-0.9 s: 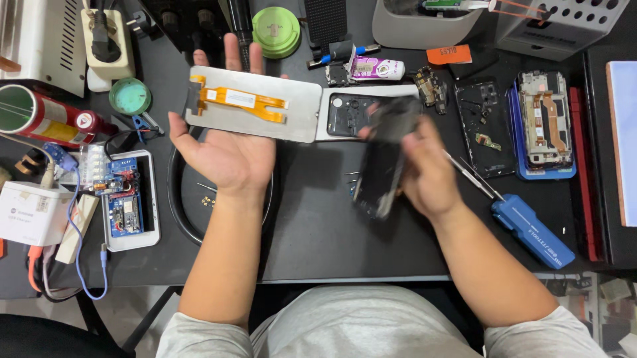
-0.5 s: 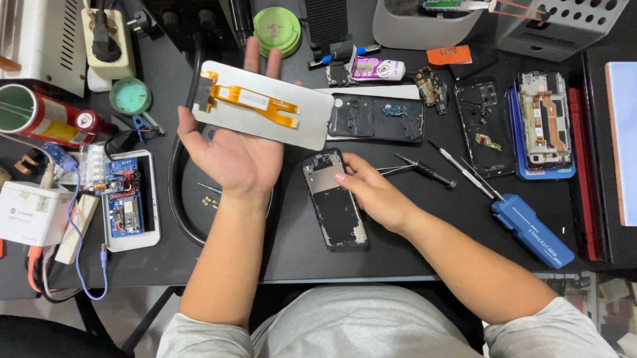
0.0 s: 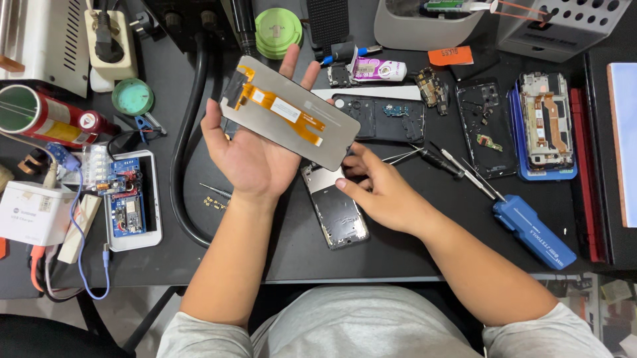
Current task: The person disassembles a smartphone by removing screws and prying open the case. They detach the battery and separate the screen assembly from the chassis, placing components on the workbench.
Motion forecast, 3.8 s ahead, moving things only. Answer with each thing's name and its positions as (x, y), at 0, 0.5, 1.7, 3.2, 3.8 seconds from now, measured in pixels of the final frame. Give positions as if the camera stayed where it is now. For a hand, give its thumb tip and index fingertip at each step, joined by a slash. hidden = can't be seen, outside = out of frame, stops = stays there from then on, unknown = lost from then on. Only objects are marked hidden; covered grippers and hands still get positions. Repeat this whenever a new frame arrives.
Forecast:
phone screen assembly with silver back and orange flex cable: (290, 112) (303, 119) (395, 164) (359, 207) (361, 206)
left hand: (207, 101)/(262, 45) (224, 96)/(288, 58) (197, 120)/(330, 84) (197, 124)/(312, 68) (311, 199)/(385, 127)
right hand: (341, 183)/(349, 144) (370, 158)/(360, 146) (415, 166)/(411, 132) (367, 197)/(362, 179) (402, 125)/(368, 129)

